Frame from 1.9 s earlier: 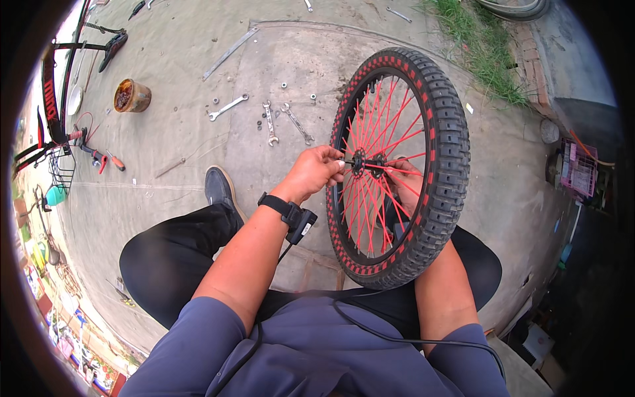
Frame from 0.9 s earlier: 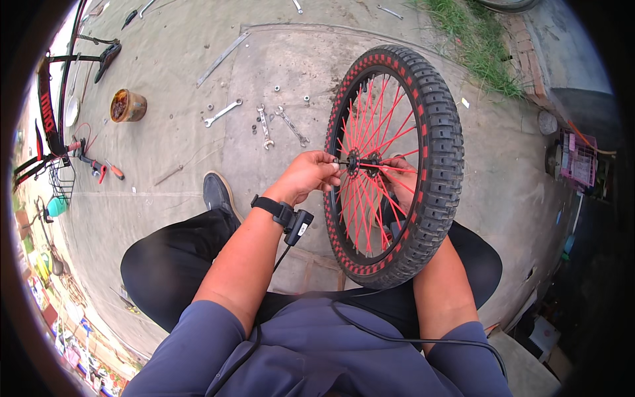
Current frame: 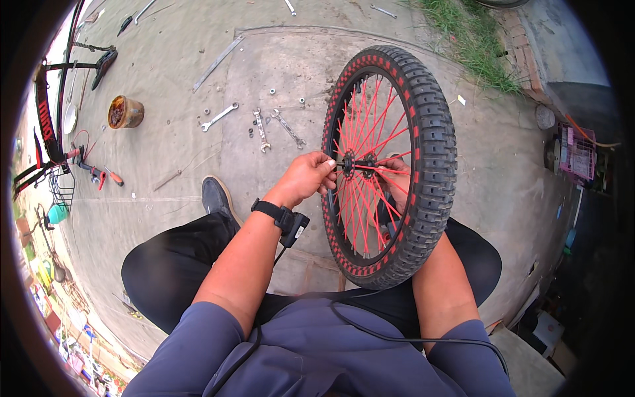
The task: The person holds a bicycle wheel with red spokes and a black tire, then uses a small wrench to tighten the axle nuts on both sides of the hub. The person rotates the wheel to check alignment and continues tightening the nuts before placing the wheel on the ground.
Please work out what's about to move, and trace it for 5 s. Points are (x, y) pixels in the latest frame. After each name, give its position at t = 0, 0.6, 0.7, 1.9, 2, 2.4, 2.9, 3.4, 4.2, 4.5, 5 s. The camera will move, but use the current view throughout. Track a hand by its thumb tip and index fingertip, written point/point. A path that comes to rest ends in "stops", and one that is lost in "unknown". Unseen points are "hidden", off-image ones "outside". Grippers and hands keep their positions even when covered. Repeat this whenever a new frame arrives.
bicycle wheel with red spokes and black tire: (387, 167) (387, 168) (387, 167) (385, 166) (383, 165) (385, 165) (383, 164) (385, 165) (366, 166) (363, 166) (353, 165)
small dark axle nut: (334, 164) (335, 165) (335, 165) (341, 163) (338, 163) (341, 163) (339, 163) (336, 164) (324, 163) (325, 163) (319, 162)
left hand: (332, 162)/(334, 168) (332, 164)/(335, 165) (334, 167)/(336, 163) (341, 164)/(337, 163) (337, 160)/(335, 159) (337, 157)/(335, 157) (335, 156)/(336, 162) (336, 158)/(336, 164) (325, 156)/(325, 157) (323, 156)/(323, 158) (318, 159)/(318, 160)
right hand: (378, 167)/(375, 165) (379, 167)/(376, 165) (379, 167)/(377, 165) (383, 168)/(382, 164) (381, 167)/(380, 164) (381, 167)/(381, 164) (381, 168)/(380, 164) (381, 167)/(381, 164) (374, 165)/(369, 157) (366, 169)/(364, 160) (362, 164)/(359, 159)

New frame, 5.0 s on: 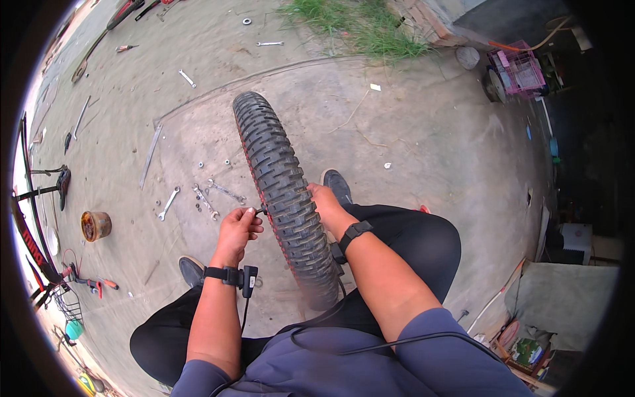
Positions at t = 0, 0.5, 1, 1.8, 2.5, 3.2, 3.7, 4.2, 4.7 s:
bicycle wheel with red spokes and black tire: (287, 200) (270, 203) (260, 205) (263, 205) (264, 206) (267, 206) (269, 205) stops

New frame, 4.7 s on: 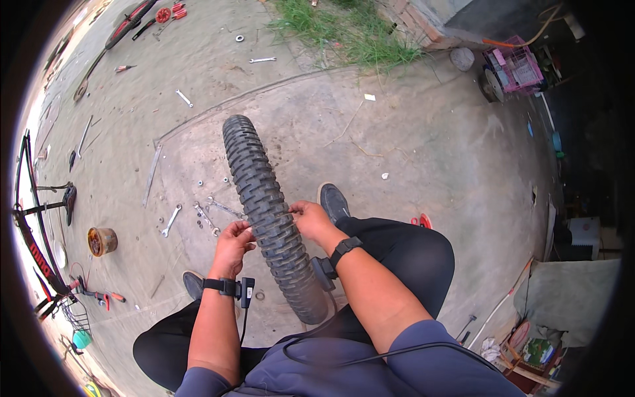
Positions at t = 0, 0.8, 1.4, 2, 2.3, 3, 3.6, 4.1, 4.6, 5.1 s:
bicycle wheel with red spokes and black tire: (271, 220) (286, 216) (292, 214) (297, 211) (297, 212) (308, 207) (308, 207) (322, 206) (323, 207) (327, 209)
small dark axle nut: hidden (259, 228) (264, 226) (266, 224) (265, 226) (265, 225) (265, 225) (284, 218) (283, 220) (293, 221)
left hand: (248, 224)/(251, 224) (251, 222)/(255, 225) (261, 226)/(261, 225) (260, 223)/(265, 224) (258, 224)/(263, 228) (256, 220)/(268, 223) (253, 220)/(265, 221) (231, 222)/(236, 221) (259, 226)/(262, 225) (264, 221)/(264, 220)
right hand: (288, 215)/(286, 211) (293, 214)/(291, 211) (303, 205)/(294, 208) (307, 206)/(299, 211) (305, 208)/(299, 212) (312, 212)/(311, 210) (310, 211)/(309, 208) (316, 210)/(313, 205) stops

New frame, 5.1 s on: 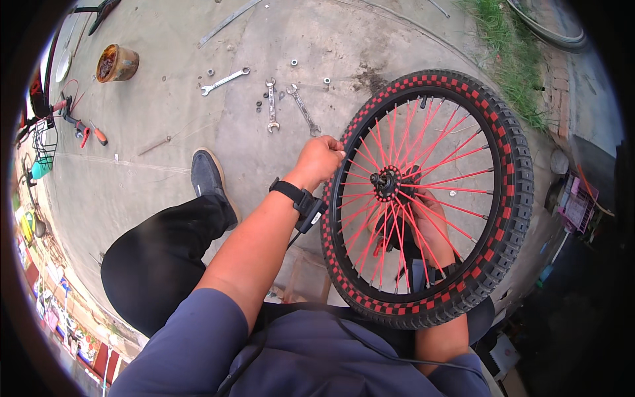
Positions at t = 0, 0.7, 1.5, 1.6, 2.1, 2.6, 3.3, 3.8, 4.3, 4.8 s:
small dark axle nut: (376, 180) (375, 187) (375, 190) (376, 190) (376, 189) (380, 189) (396, 179) (403, 171) (396, 171) (362, 159)
left hand: (341, 154)/(340, 153) (338, 162)/(333, 158) (340, 156)/(335, 153) (340, 156)/(336, 152) (341, 158)/(335, 153) (354, 158)/(353, 158) (362, 159)/(364, 158) (368, 175)/(370, 176) (367, 161)/(363, 165) (350, 153)/(346, 152)
right hand: (411, 195)/(408, 185) (413, 196)/(410, 187) (413, 198)/(410, 187) (414, 197)/(410, 186) (414, 197)/(409, 187) (414, 198)/(408, 193) (417, 196)/(413, 187) (425, 194)/(416, 184) (419, 192)/(413, 184) (403, 188)/(399, 180)

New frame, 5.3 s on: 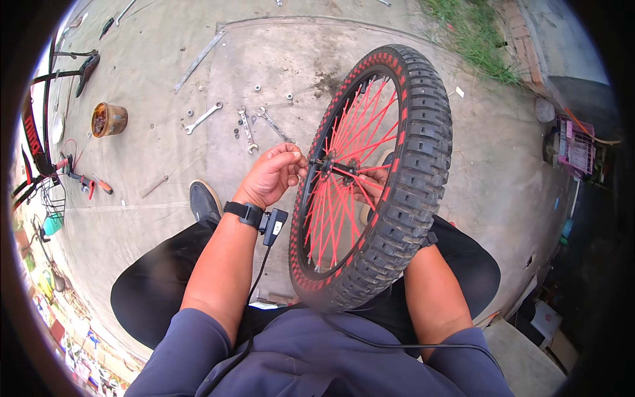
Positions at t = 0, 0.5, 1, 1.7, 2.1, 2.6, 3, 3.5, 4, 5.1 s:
bicycle wheel with red spokes and black tire: (367, 177) (382, 178) (394, 181) stops
small dark axle nut: (313, 162) (329, 161) (352, 165) (346, 169) (338, 174) (338, 172) (342, 171) (338, 172) (341, 170) (347, 167)
left hand: (297, 153)/(297, 155) (306, 157)/(307, 155) (327, 158)/(332, 164) (331, 175)/(336, 176) (327, 175)/(331, 174) (332, 166)/(333, 173) (336, 169)/(336, 174) (334, 174)/(335, 173) (323, 163)/(332, 162) (334, 167)/(340, 165)
right hand: (364, 178)/(363, 174) (374, 173)/(371, 170) (385, 180)/(382, 172) (380, 182)/(376, 174) (381, 184)/(378, 180) (382, 189)/(380, 185) (385, 187)/(381, 182) (381, 182)/(378, 177) (382, 180)/(377, 175) (383, 178)/(377, 171)

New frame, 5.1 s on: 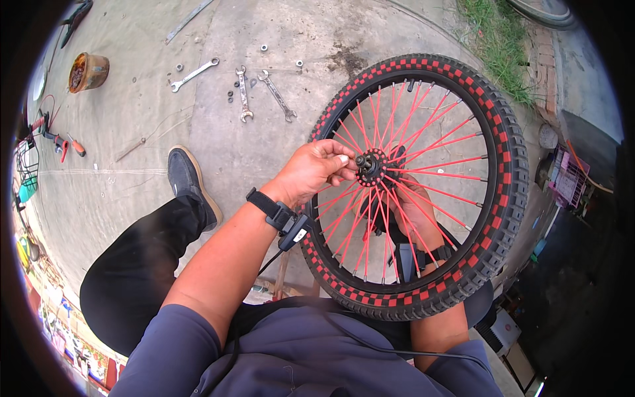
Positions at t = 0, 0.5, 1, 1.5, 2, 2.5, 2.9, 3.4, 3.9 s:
left hand: (345, 157)/(352, 156) (355, 164)/(356, 161) (361, 160)/(361, 159) (356, 161)/(355, 160) (357, 161)/(356, 161) (349, 161)/(355, 159) (353, 156)/(353, 158) (351, 160)/(354, 152) (350, 166)/(352, 154)

